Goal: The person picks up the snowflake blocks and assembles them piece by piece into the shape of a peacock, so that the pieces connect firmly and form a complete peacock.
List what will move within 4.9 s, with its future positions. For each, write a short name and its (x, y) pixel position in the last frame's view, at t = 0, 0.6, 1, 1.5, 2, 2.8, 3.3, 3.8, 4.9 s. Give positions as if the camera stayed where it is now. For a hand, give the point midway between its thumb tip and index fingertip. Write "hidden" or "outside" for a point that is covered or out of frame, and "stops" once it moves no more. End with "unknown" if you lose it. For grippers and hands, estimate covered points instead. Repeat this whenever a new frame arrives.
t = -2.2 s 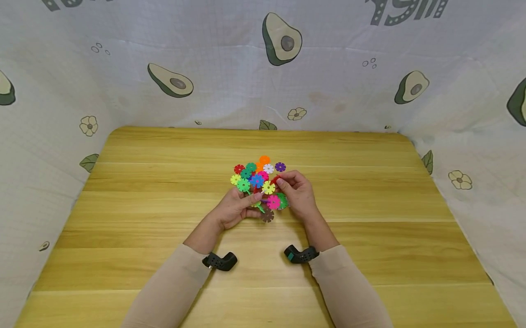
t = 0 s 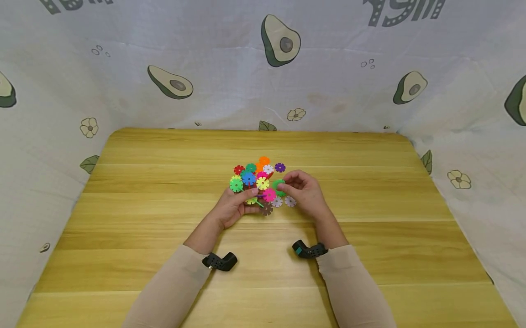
red snowflake block: (269, 177) (269, 177) (269, 179) (270, 181) (270, 182) (269, 182) (272, 180) (276, 183) (278, 192)
green snowflake block: (281, 194) (281, 194) (281, 194) (281, 194) (281, 194) (281, 194) (281, 191) (281, 191) (276, 184)

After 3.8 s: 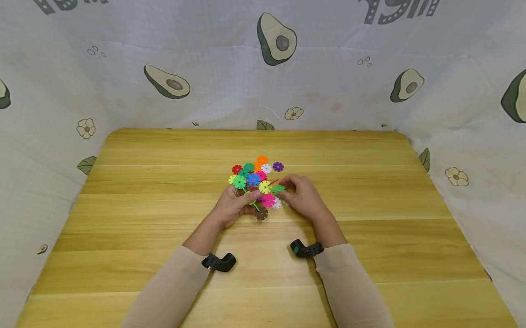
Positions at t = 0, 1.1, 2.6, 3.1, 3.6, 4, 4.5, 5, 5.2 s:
multicolored snowflake block assembly: (254, 194) (254, 193) (249, 189) (250, 190) (242, 184) (243, 186) (251, 198) (253, 200) (254, 202)
red snowflake block: (274, 182) (276, 191) (268, 182) (269, 182) (270, 188) (270, 194) (271, 200) (271, 207) (272, 209)
green snowflake block: hidden hidden (269, 189) (269, 189) (265, 188) (261, 187) (266, 208) (267, 213) (267, 215)
green snowflake block: (279, 190) (274, 183) (265, 177) hidden hidden hidden (269, 192) (271, 198) (271, 200)
white snowflake block: (276, 203) (276, 203) (275, 204) (259, 212) (255, 209) (269, 192) (272, 180) (269, 183) (268, 183)
left hand: (270, 189) (265, 188) (260, 183) (259, 182) (248, 174) (251, 175) (263, 188) (268, 191) (269, 189)
right hand: (288, 189) (287, 181) (285, 198) (286, 202) (263, 210) (275, 193) (284, 179) (281, 183) (281, 184)

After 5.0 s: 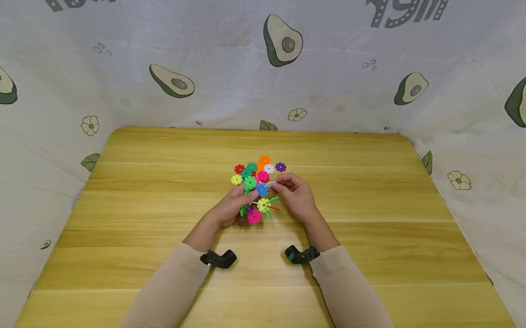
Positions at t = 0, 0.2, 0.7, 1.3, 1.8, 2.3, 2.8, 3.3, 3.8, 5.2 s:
red snowflake block: (274, 209) (274, 210) (275, 211) (275, 210) (277, 211) (277, 214) (273, 221) (271, 218) (270, 216) (273, 203)
green snowflake block: (273, 200) (273, 201) (275, 203) (274, 202) (276, 203) (277, 208) (276, 213) (273, 210) (271, 209) (271, 194)
white snowflake block: (271, 184) (271, 185) (271, 185) (270, 185) (273, 188) (276, 190) (277, 195) (274, 196) (272, 194) (265, 178)
purple snowflake block: (280, 167) (280, 167) (280, 167) (280, 168) (284, 180) (279, 179) (275, 187) (270, 188) (267, 188) (259, 177)
white snowflake block: (288, 204) (288, 204) (288, 204) (288, 204) (288, 204) (288, 204) (288, 204) (288, 204) hidden (280, 189)

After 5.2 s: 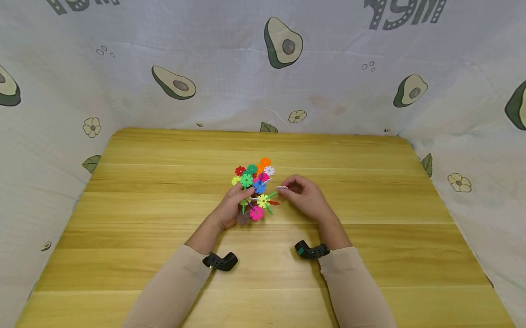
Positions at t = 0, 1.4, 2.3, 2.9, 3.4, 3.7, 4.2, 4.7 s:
multicolored snowflake block assembly: (254, 199) (255, 199) (250, 182) (245, 180) (241, 177) stops
red snowflake block: (274, 203) (275, 206) (268, 187) (263, 175) (258, 168) stops
green snowflake block: (269, 210) (271, 212) (268, 188) hidden hidden hidden hidden hidden
white snowflake block: (266, 179) (266, 180) (251, 161) (247, 159) (240, 156) stops
purple snowflake block: (260, 178) (261, 178) (243, 160) (238, 159) (232, 157) stops
white snowflake block: (282, 188) (270, 186) (257, 165) (252, 164) (245, 161) stops
pink snowflake block: (264, 179) (264, 179) (270, 179) (273, 179) (270, 182) (263, 187) (261, 191) (261, 191)
left hand: (265, 188) (268, 188) (255, 173) (251, 172) (245, 169) stops
right hand: (289, 191) (281, 188) (274, 188) (284, 178) (279, 183) (274, 189) (269, 194) (268, 195)

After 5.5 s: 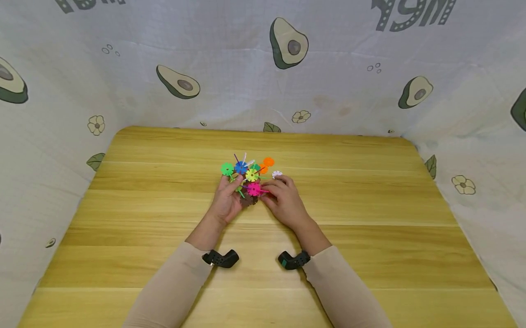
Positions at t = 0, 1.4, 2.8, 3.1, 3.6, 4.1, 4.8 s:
red snowflake block: (261, 169) (252, 164) (255, 166) (256, 167) (256, 167) (256, 167) (250, 164)
white snowflake block: (244, 158) (234, 155) (238, 156) (239, 156) (240, 157) (239, 157) (232, 155)
purple snowflake block: (236, 158) (226, 156) (229, 157) (231, 157) (232, 158) (230, 158) (223, 157)
white snowflake block: (250, 162) (241, 158) (244, 160) (245, 161) (246, 161) (245, 161) (239, 159)
pink snowflake block: hidden (264, 187) (257, 192) (258, 192) (259, 192) (259, 191) (253, 193)
left hand: (249, 171) (240, 169) (243, 169) (244, 169) (245, 168) (244, 169) (238, 168)
right hand: (270, 193) (275, 188) (265, 196) (265, 197) (266, 197) (266, 194) (284, 190)

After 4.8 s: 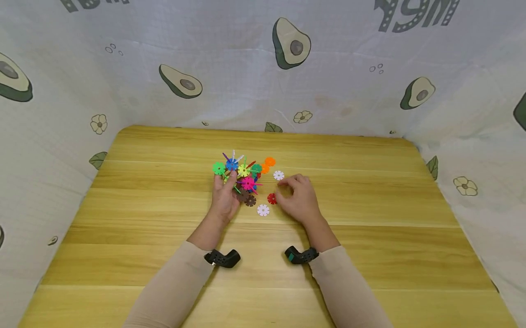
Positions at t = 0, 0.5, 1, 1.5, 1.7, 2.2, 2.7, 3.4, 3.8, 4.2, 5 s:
multicolored snowflake block assembly: (238, 176) (240, 177) (245, 179) (248, 180) (248, 181) (249, 184) (249, 184) (239, 175) (239, 176) (243, 179) (264, 212)
red snowflake block: (251, 164) (255, 166) (261, 170) (263, 172) (263, 173) (265, 176) (266, 177) (252, 162) (253, 163) (258, 169) (282, 222)
green snowflake block: hidden hidden hidden (265, 181) (265, 181) (266, 185) hidden hidden hidden hidden (276, 227)
green snowflake block: (246, 161) hidden hidden hidden hidden hidden hidden (245, 159) (247, 160) (252, 165) (283, 213)
white snowflake block: (234, 155) (237, 155) (244, 157) (247, 159) (247, 159) (251, 162) (252, 163) (232, 153) (235, 154) (241, 156) (284, 198)
purple snowflake block: (225, 157) (229, 157) (235, 158) (239, 160) (240, 160) (243, 162) (243, 162) (224, 155) (227, 156) (233, 157) (279, 192)
white snowflake block: (241, 159) (243, 159) (249, 162) (253, 163) (253, 164) (255, 166) (256, 167) (239, 156) (241, 158) (247, 161) (283, 207)
pink snowflake block: (258, 185) (260, 187) (263, 192) hidden hidden hidden hidden (259, 183) (259, 186) (261, 192) (264, 238)
pink snowflake block: (255, 192) (256, 194) (259, 197) (260, 200) (260, 201) (260, 204) (258, 206) (255, 190) (255, 193) (256, 197) (256, 237)
red snowflake block: (272, 199) (273, 193) (270, 184) (266, 187) (267, 187) (265, 191) (265, 192) hidden hidden hidden (272, 232)
white snowflake block: (263, 210) (263, 210) (263, 210) (263, 210) (263, 210) (263, 210) (263, 210) (263, 210) (263, 208) (271, 194) (279, 179)
left hand: (240, 167) (243, 166) (249, 170) (252, 172) (252, 172) (254, 174) (254, 175) (241, 167) (242, 168) (246, 168) (278, 203)
right hand: (286, 190) (282, 195) (284, 185) (280, 187) (280, 188) (278, 191) (275, 196) (272, 196) (269, 210) (276, 195) (290, 178)

